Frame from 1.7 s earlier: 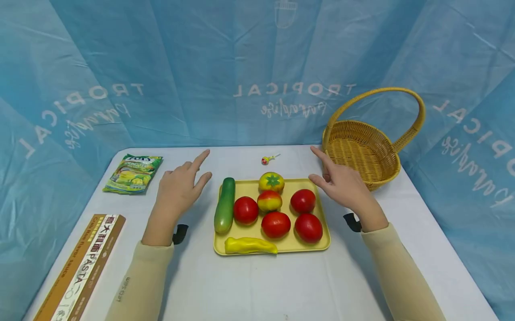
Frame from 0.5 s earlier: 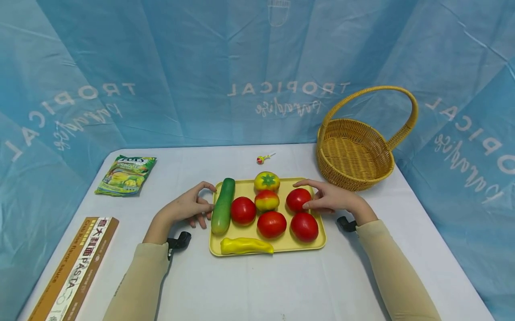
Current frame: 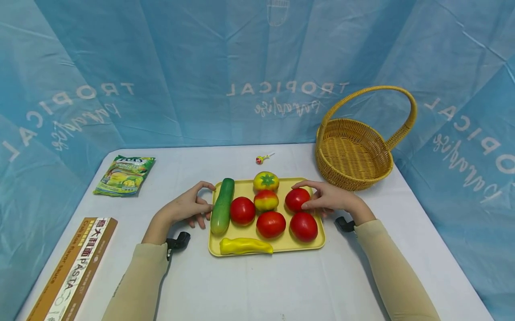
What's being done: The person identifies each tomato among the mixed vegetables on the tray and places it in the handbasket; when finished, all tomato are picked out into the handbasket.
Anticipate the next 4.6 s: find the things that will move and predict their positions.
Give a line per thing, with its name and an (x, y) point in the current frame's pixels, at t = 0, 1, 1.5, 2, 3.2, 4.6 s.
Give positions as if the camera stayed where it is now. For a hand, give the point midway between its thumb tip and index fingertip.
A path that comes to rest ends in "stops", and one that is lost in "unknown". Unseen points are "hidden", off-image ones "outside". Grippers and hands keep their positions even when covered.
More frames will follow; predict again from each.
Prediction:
red tomato: (297, 200) (301, 182) (329, 157) (345, 154) hidden (350, 171)
right hand: (291, 198) (297, 180) (326, 155) (341, 150) (336, 149) (267, 178)

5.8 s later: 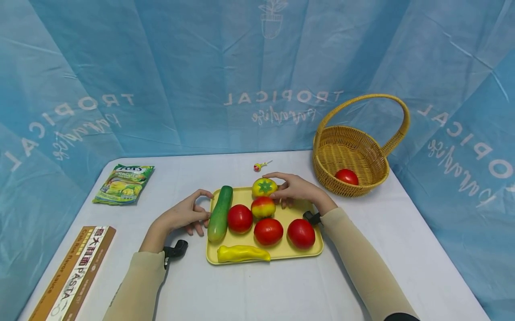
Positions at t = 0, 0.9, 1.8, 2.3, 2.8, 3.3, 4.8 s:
red and yellow tomato: (265, 188) (288, 171) (340, 157) (340, 159) (337, 162) (330, 146) (330, 146)
right hand: (261, 187) (285, 170) (339, 155) (338, 157) (338, 158) (337, 158) (303, 192)

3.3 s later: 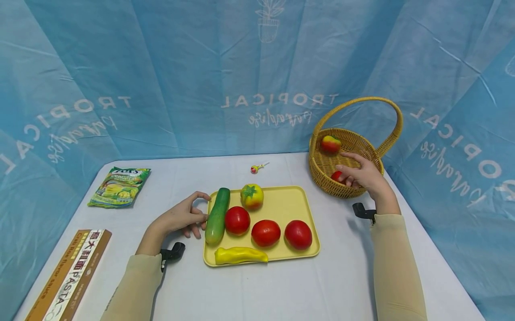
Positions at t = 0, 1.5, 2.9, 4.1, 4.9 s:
red and yellow tomato: (298, 235) (298, 235) (298, 235) (294, 213) (306, 182)
right hand: (333, 160) (300, 193) (294, 228) (292, 208) (305, 179)

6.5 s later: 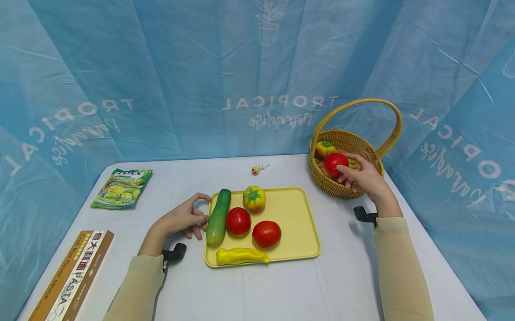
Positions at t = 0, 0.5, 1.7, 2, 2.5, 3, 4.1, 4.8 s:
right hand: (335, 161) (335, 160) (303, 171) (288, 190) (272, 214) (265, 229) (260, 230) (265, 224)

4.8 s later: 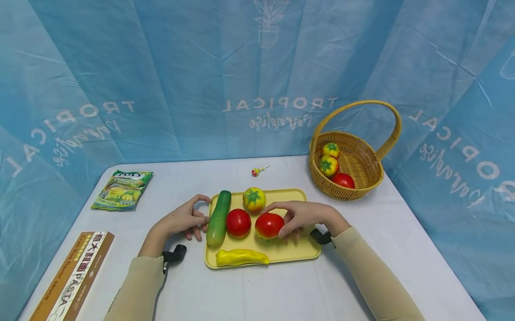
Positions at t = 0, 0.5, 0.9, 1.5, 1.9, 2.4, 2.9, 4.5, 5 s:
red and yellow tomato: (270, 226) (283, 207) (307, 179) (332, 162) (335, 163) (336, 164) (330, 169) stops
right hand: (265, 224) (279, 206) (303, 178) (328, 161) (333, 161) (333, 161) (333, 161) (260, 174) (249, 187)

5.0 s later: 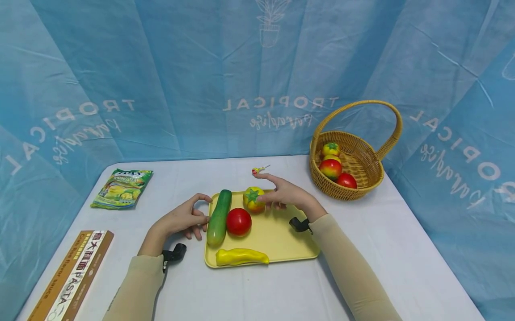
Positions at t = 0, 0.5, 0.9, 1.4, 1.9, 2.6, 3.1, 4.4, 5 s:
red and yellow tomato: (253, 200) (254, 199) (254, 198) (254, 198) (255, 198) (266, 185) (288, 169) (357, 162) (360, 161)
right hand: (250, 187) (249, 192) (248, 195) (248, 196) (248, 197) (259, 183) (283, 167) (353, 158) (352, 158)

